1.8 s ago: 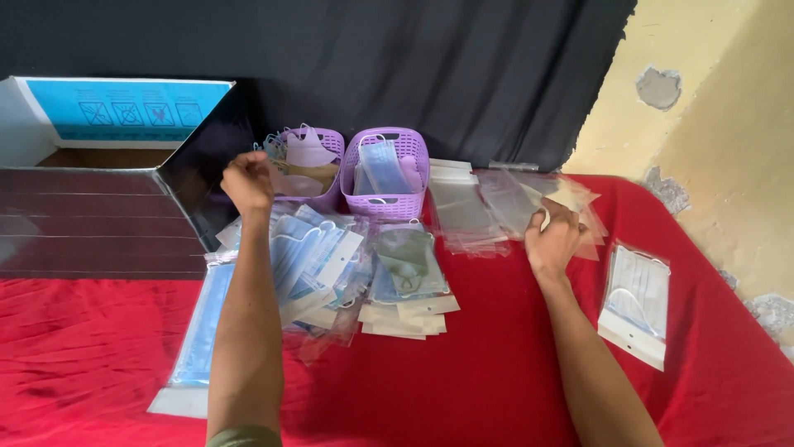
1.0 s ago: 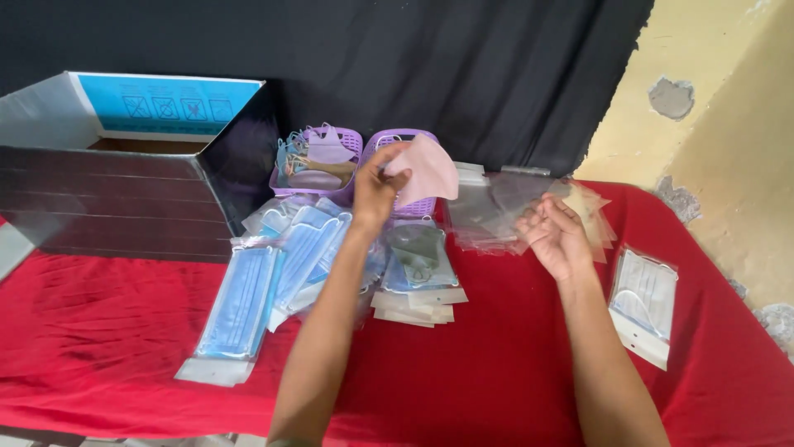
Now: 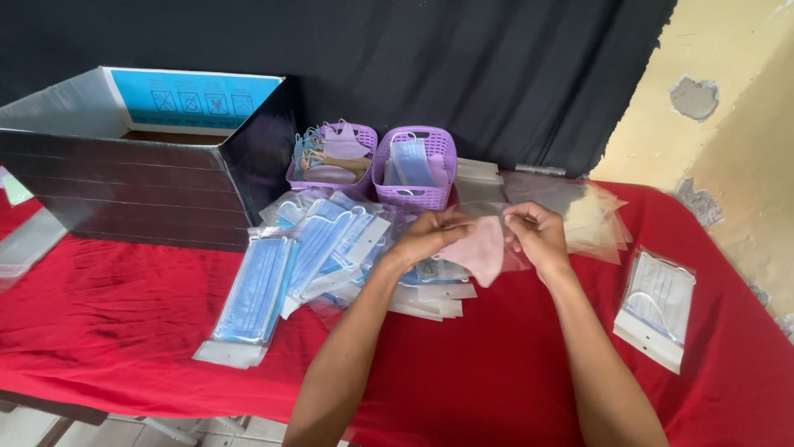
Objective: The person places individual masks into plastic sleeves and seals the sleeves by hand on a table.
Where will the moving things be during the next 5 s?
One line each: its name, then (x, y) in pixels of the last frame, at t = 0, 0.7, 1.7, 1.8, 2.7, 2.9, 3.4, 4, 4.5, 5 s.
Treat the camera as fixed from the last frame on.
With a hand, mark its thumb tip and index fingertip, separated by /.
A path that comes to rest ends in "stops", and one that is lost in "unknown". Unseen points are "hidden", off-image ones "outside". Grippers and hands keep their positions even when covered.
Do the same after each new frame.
pink face mask: (478, 247) (515, 203) (496, 242) (492, 244) (474, 241) (474, 241) (471, 236) (472, 232) (473, 230) (452, 204)
clear plastic sleeve: (496, 242) (485, 202) (477, 218) (476, 218) (471, 199) (471, 182) (475, 189) (476, 193) (475, 196) (459, 196)
left hand: (473, 229)/(475, 221) (433, 190)/(435, 180) (460, 225)/(467, 224) (468, 245)/(472, 234) (450, 196)/(453, 192) (463, 209)/(465, 195) (465, 216)/(472, 194) (464, 214)/(470, 190) (458, 211)/(462, 184) (434, 199)/(429, 170)
right hand: (509, 220)/(505, 214) (519, 214)/(522, 203) (505, 228)/(505, 224) (501, 229)/(502, 227) (483, 230)/(486, 235) (481, 229)/(483, 235) (493, 221)/(500, 210) (499, 217)/(501, 225) (493, 219)/(495, 232) (489, 225)/(491, 216)

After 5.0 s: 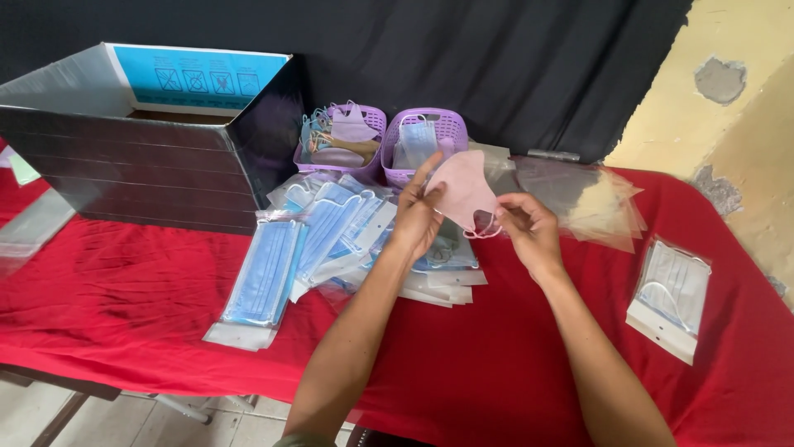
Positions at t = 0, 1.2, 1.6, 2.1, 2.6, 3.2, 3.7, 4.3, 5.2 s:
pink face mask: (463, 189) (471, 185) (468, 184) (473, 181) (480, 174) (477, 173) (477, 176) (462, 198) (468, 196)
clear plastic sleeve: (470, 180) (471, 168) (472, 166) (476, 164) (485, 164) (482, 169) (485, 174) (475, 196) (477, 192)
left hand: (444, 183)/(439, 152) (455, 186)/(453, 157) (457, 186)/(461, 163) (460, 187)/(469, 175) (470, 186)/(486, 188) (481, 197)/(497, 205) (499, 230)/(506, 221) (443, 177)/(455, 174) (450, 180)/(457, 179)
right hand: (500, 211)/(502, 201) (501, 218)/(494, 187) (497, 225)/(487, 193) (498, 229)/(483, 188) (512, 225)/(487, 176) (508, 228)/(491, 183) (513, 224)/(495, 182) (489, 238)/(477, 204) (501, 211)/(502, 203)

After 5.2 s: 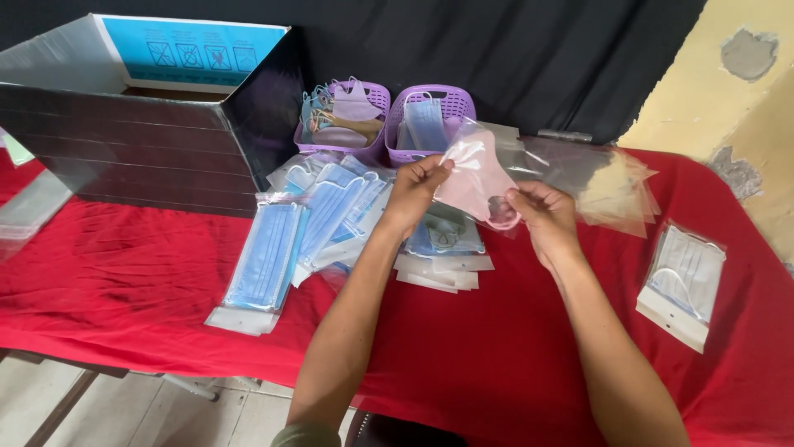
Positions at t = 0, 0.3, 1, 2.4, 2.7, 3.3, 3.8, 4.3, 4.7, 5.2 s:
pink face mask: (474, 178) (472, 190) (463, 173) (469, 177) (465, 173) (481, 180) (441, 198) (432, 199) (440, 198) (440, 198)
clear plastic sleeve: (484, 174) (486, 185) (479, 170) (484, 176) (481, 172) (489, 180) (443, 207) (436, 210) (442, 206) (442, 206)
left hand: (455, 161)/(463, 160) (471, 187)/(472, 181) (467, 171)/(460, 179) (473, 175)/(470, 184) (468, 165)/(465, 169) (468, 170)/(469, 170) (408, 150)/(414, 141) (466, 214)/(463, 203) (474, 215)/(469, 190) (447, 155)/(436, 150)
right hand: (508, 194)/(510, 186) (508, 196)/(511, 184) (500, 198)/(505, 183) (494, 208)/(494, 201) (505, 195)/(552, 151) (522, 185)/(522, 178) (478, 217)/(472, 216) (465, 230)/(461, 234) (535, 215)/(541, 193) (518, 213)/(518, 198)

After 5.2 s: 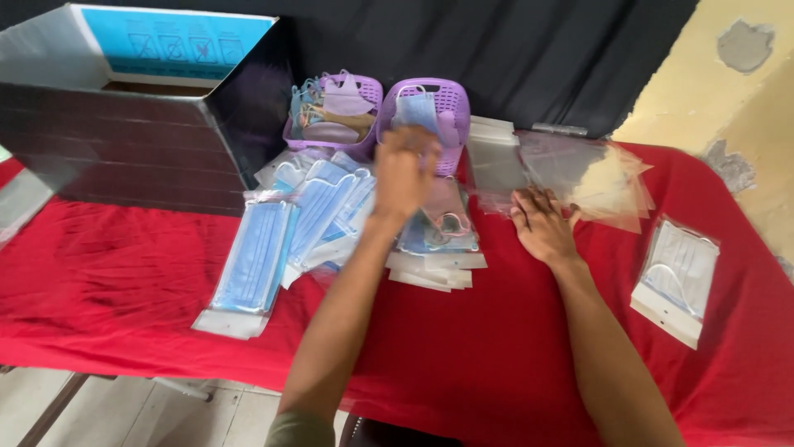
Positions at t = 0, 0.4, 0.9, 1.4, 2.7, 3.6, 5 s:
lavender face mask: (330, 132) (330, 132) (348, 129) (344, 119) (484, 187) (488, 217) (476, 205)
clear plastic sleeve: hidden hidden (562, 162) (564, 168) (551, 175) (475, 191) (479, 176)
left hand: (442, 152)/(430, 147) (324, 130)/(322, 131) (326, 129)/(312, 128) (308, 110)/(303, 110) (468, 169)/(469, 169) (462, 209)/(468, 196) (451, 169)/(461, 145)
right hand: (515, 210)/(514, 194) (513, 204)/(513, 191) (560, 187)/(574, 167) (564, 192)/(577, 174) (545, 172)/(546, 162) (494, 202)/(502, 201) (497, 189)/(511, 180)

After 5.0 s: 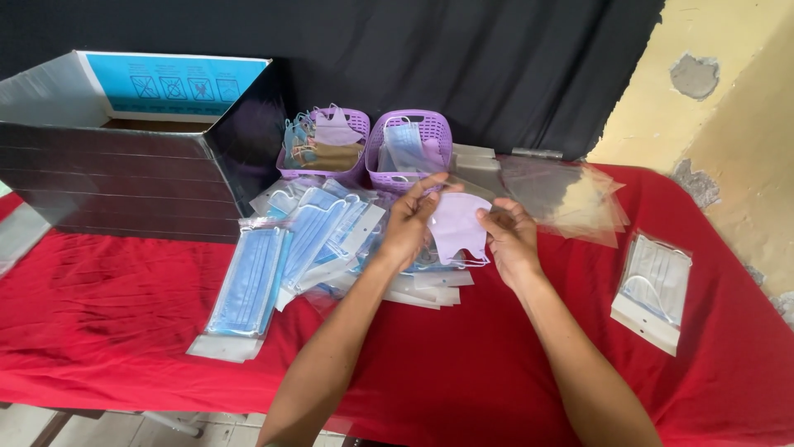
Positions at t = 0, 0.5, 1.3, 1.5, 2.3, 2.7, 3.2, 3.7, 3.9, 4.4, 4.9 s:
lavender face mask: (458, 225) (450, 230) (432, 204) (437, 203) (434, 197) (434, 188) (439, 190) (437, 189) (440, 191) (454, 182) (470, 179)
clear plastic sleeve: (462, 199) (455, 200) (419, 182) (420, 180) (427, 180) (430, 171) (438, 172) (440, 181) (441, 182) (457, 170) (472, 163)
left hand: (435, 193)/(443, 172) (430, 189)/(434, 156) (410, 191)/(397, 150) (413, 191)/(401, 150) (410, 182)/(406, 150) (395, 176)/(405, 153) (409, 176)/(418, 154) (410, 184)/(423, 187) (414, 181)/(426, 185) (432, 192)/(445, 201) (464, 205)/(470, 196)
right hand: (479, 211)/(492, 201) (474, 219)/(479, 228) (464, 223)/(453, 209) (476, 222)/(463, 206) (483, 225)/(463, 199) (481, 225)/(465, 192) (469, 230)/(459, 200) (463, 238)/(451, 208) (458, 240)/(452, 202) (467, 235)/(468, 190) (477, 226)/(486, 179)

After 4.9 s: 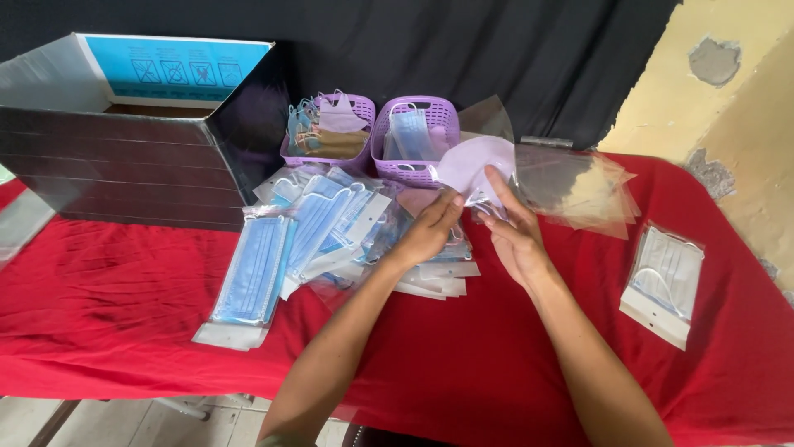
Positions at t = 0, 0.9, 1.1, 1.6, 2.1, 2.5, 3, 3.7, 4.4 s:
lavender face mask: (476, 168) (478, 191) (460, 212) (443, 219) (444, 217) (442, 216) (446, 218) (445, 208) (443, 199)
clear plastic sleeve: (479, 151) (489, 186) (468, 210) (454, 212) (452, 212) (452, 211) (454, 213) (454, 206) (450, 200)
left hand: (469, 194)/(476, 185) (453, 172)/(455, 183) (423, 168)/(442, 167) (455, 216)/(445, 191) (448, 215)/(446, 182) (446, 210)/(445, 181) (443, 201)/(452, 191) (437, 190)/(439, 181) (404, 179)/(416, 164)
right hand: (483, 216)/(492, 168) (509, 191)/(502, 184) (487, 208)/(479, 205) (457, 228)/(451, 219) (461, 229)/(456, 218) (463, 230)/(453, 210) (464, 229)/(455, 208) (482, 208)/(491, 192) (486, 215)/(483, 207)

